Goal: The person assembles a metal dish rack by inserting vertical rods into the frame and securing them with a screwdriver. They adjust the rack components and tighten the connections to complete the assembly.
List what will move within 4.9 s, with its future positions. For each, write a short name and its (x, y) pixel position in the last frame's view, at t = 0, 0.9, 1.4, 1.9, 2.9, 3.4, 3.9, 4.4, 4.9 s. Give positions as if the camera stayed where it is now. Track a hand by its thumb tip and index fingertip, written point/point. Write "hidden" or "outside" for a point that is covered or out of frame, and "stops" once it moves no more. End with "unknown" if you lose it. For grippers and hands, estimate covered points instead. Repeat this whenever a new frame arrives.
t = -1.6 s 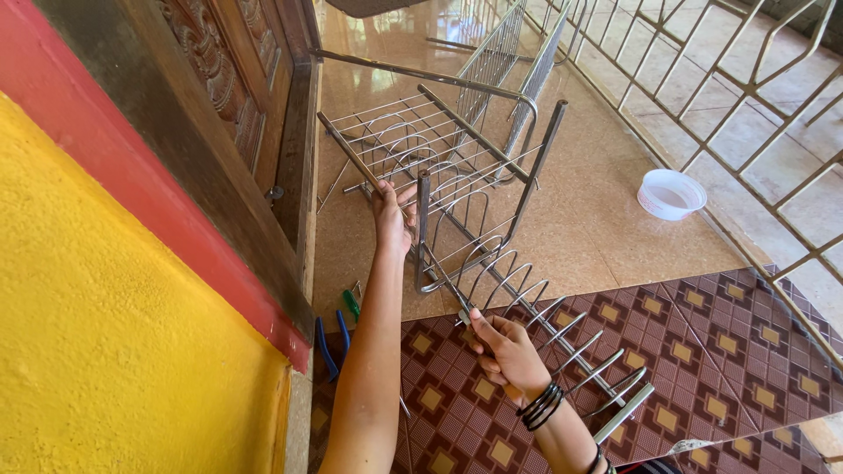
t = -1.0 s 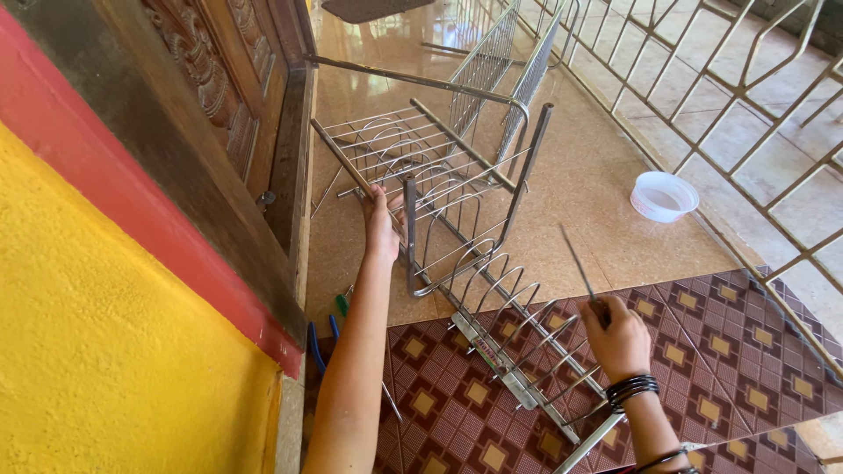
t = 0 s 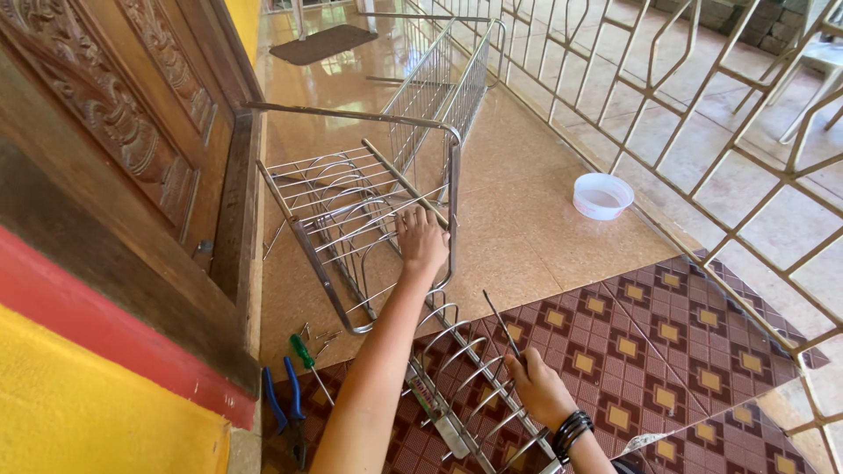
long screwdriver with black and orange handle: (510, 340) (518, 326) (522, 320) stops
metal dish rack with wire shelf and plate loops: (373, 241) (366, 238) (368, 234) (365, 226) (362, 215) stops
left hand: (446, 233)/(426, 211) (444, 246)/(426, 240) (443, 247)/(429, 237) (443, 232)/(427, 225) (433, 216)/(426, 210) stops
right hand: (510, 357)/(521, 368) (471, 282)/(485, 272) (452, 228)/(455, 225) (452, 224)/(456, 223) stops

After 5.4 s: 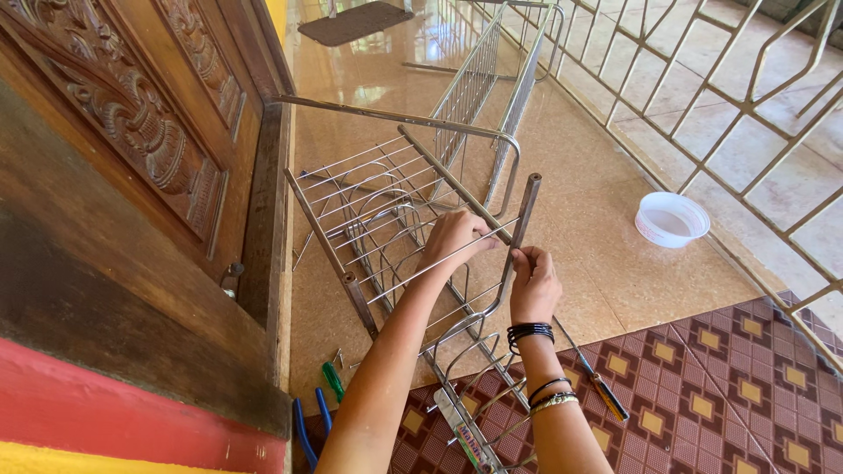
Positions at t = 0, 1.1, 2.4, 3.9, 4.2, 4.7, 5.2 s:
long screwdriver with black and orange handle: (589, 370) (589, 370) (589, 370) (586, 374) (584, 373) (611, 344) (592, 336)
metal dish rack with wire shelf and plate loops: (410, 240) (407, 242) (407, 244) (407, 257) (407, 257) (412, 262) (413, 262)
left hand: (497, 247)/(486, 236) (501, 264)/(476, 228) (514, 263)/(471, 232) (513, 275)/(471, 229) (514, 273)/(472, 233) (516, 279)/(472, 241) (516, 278)/(471, 246)
right hand: (518, 251)/(524, 255) (510, 257)/(520, 256) (521, 255)/(520, 251) (593, 423)/(613, 393) (594, 388)/(605, 390) (609, 364)/(618, 342) (600, 348)/(600, 340)

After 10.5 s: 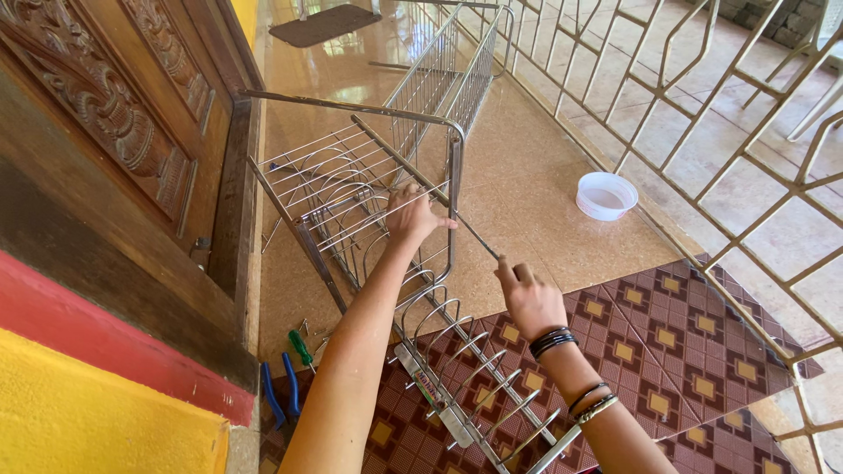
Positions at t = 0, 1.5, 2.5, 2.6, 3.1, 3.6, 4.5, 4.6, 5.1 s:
right hand: (502, 282)/(501, 252) (511, 261)/(495, 272) (501, 278)/(506, 273) (500, 282)/(514, 278) (514, 266)/(511, 278) (504, 274)/(518, 273) (520, 264)/(512, 282) (502, 278)/(516, 277) (514, 273)/(516, 278)

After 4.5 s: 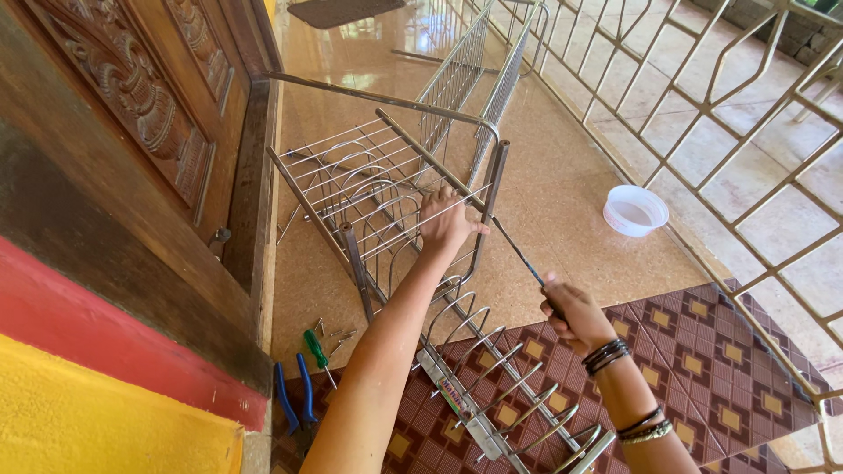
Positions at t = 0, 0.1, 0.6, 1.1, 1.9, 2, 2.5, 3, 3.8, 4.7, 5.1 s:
right hand: (552, 277)/(541, 295) (532, 291)/(545, 290) (543, 286)/(544, 291) (547, 271)/(540, 294) (539, 285)/(559, 289) (544, 282)/(562, 289) (547, 279)/(564, 285) (539, 284)/(559, 294) (542, 282)/(564, 274) (543, 279)/(553, 288) (539, 285)/(560, 289)

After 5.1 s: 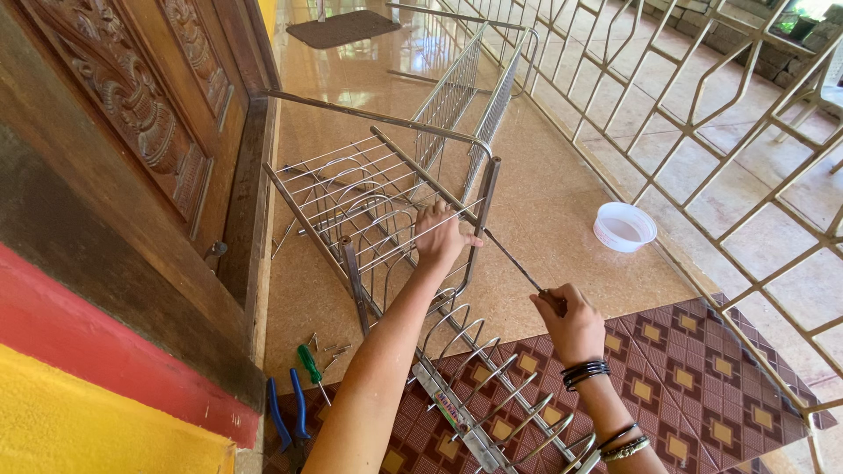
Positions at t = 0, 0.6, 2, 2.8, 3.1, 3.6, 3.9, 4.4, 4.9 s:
right hand: (534, 299)/(554, 304) (534, 294)/(555, 296) (542, 283)/(558, 300) (530, 295)/(550, 303) (532, 289)/(554, 286) (518, 297)/(553, 292) (531, 292)/(555, 300) (532, 292)/(553, 294) (536, 286)/(541, 302)

